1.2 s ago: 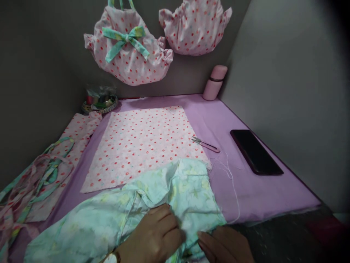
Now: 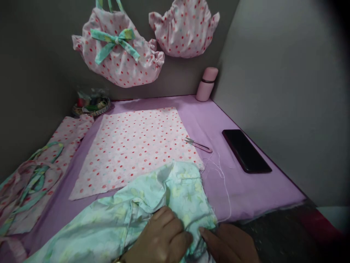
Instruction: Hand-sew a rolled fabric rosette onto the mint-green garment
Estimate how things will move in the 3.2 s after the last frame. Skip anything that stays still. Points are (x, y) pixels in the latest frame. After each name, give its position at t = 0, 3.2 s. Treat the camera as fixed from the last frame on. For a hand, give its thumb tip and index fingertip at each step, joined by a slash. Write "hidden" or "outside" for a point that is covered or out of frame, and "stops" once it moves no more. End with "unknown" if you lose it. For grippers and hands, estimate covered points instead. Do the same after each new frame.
left hand: (191, 239)/(191, 239) (190, 262)/(185, 247)
right hand: (209, 249)/(203, 234) (214, 244)/(207, 234)

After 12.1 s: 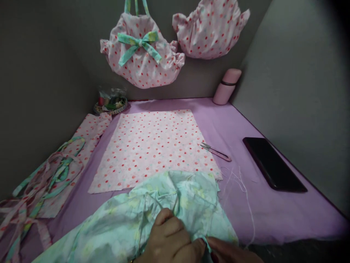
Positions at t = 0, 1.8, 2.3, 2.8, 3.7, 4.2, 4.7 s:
mint-green floral garment: (156, 213) (157, 208) (160, 209) (167, 200) (160, 163) (161, 166) (154, 178)
sewing needle with white thread: hidden hidden hidden (193, 203) (168, 151) (164, 152) (160, 155)
left hand: (198, 235)/(199, 246) (187, 231)/(186, 229) (187, 232)/(187, 234) (184, 199)/(178, 198) (164, 152)/(163, 154) (163, 152)/(161, 155) (164, 158)/(159, 159)

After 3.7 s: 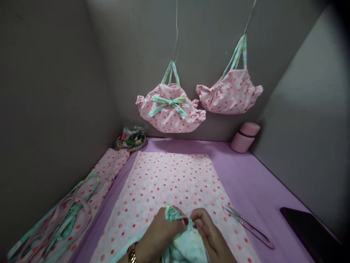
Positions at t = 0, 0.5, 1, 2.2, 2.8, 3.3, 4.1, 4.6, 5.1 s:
mint-green floral garment: (183, 243) (186, 250) outside outside outside outside (193, 262) (190, 253) (188, 251)
sewing needle with white thread: (192, 223) (190, 228) (187, 235) (296, 159) (257, 159) (216, 193) (200, 240) (201, 214) (195, 226)
left hand: (188, 223)/(186, 225) (188, 225)/(183, 227) (190, 238)/(184, 239) (192, 237)/(187, 232) (198, 241)/(190, 239) (197, 241)/(189, 240) (199, 236)/(191, 238) (192, 224)/(187, 231) (189, 221)/(187, 224)
right hand: (194, 221)/(191, 226) (195, 221)/(190, 219) (196, 239)/(184, 237) (293, 149)/(268, 158) (245, 154)/(245, 150) (213, 191)/(217, 201) (199, 236)/(203, 242) (204, 220)/(203, 224) (201, 229)/(197, 244)

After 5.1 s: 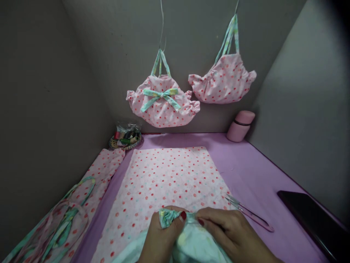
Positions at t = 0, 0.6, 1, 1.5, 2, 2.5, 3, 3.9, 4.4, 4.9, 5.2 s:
mint-green floral garment: (189, 243) (189, 243) (190, 243) (189, 245) (190, 250) (186, 246) (188, 249) (185, 248) (184, 252) (190, 259) (192, 260)
left hand: (188, 213)/(187, 216) (188, 214)/(185, 218) (192, 217)/(189, 223) (189, 217)/(187, 226) (189, 219)/(189, 225) (187, 211)/(184, 217) (191, 219)/(188, 223) (188, 213)/(184, 221) (190, 214)/(186, 223) (194, 226)/(195, 227) (192, 230)/(198, 232)
right hand: (201, 220)/(198, 235) (202, 221)/(192, 223) (201, 224)/(191, 233) (200, 223)/(197, 237) (194, 221)/(187, 229) (193, 222)/(186, 229) (200, 226)/(194, 234) (194, 218)/(192, 230) (194, 212)/(193, 220) (195, 224)/(190, 233) (201, 236)/(193, 244)

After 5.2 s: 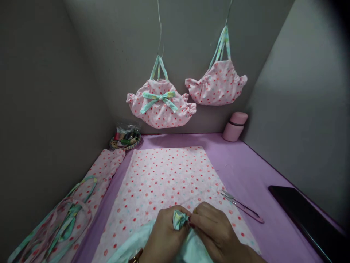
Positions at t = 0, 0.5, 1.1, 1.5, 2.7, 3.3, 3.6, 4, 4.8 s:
mint-green floral garment: (189, 245) (187, 247) (195, 251) (195, 252) (196, 252) (196, 251) (194, 251) (188, 242) (185, 238)
sewing needle with white thread: (193, 210) (196, 210) (211, 194) (219, 181) (211, 185) (200, 204) (199, 195) (198, 216) (191, 211)
left hand: (189, 221)/(195, 222) (196, 222)/(197, 222) (197, 228)/(194, 229) (194, 229)/(190, 229) (196, 233)/(194, 236) (198, 233)/(194, 235) (197, 230)/(191, 230) (188, 209)/(183, 214) (184, 202)/(181, 208)
right hand: (197, 224)/(189, 231) (193, 203)/(197, 210) (216, 177)/(217, 180) (220, 178)/(220, 177) (213, 181)/(213, 184) (199, 216)/(206, 223) (199, 195)/(206, 203) (197, 226)/(196, 230) (198, 213)/(192, 220)

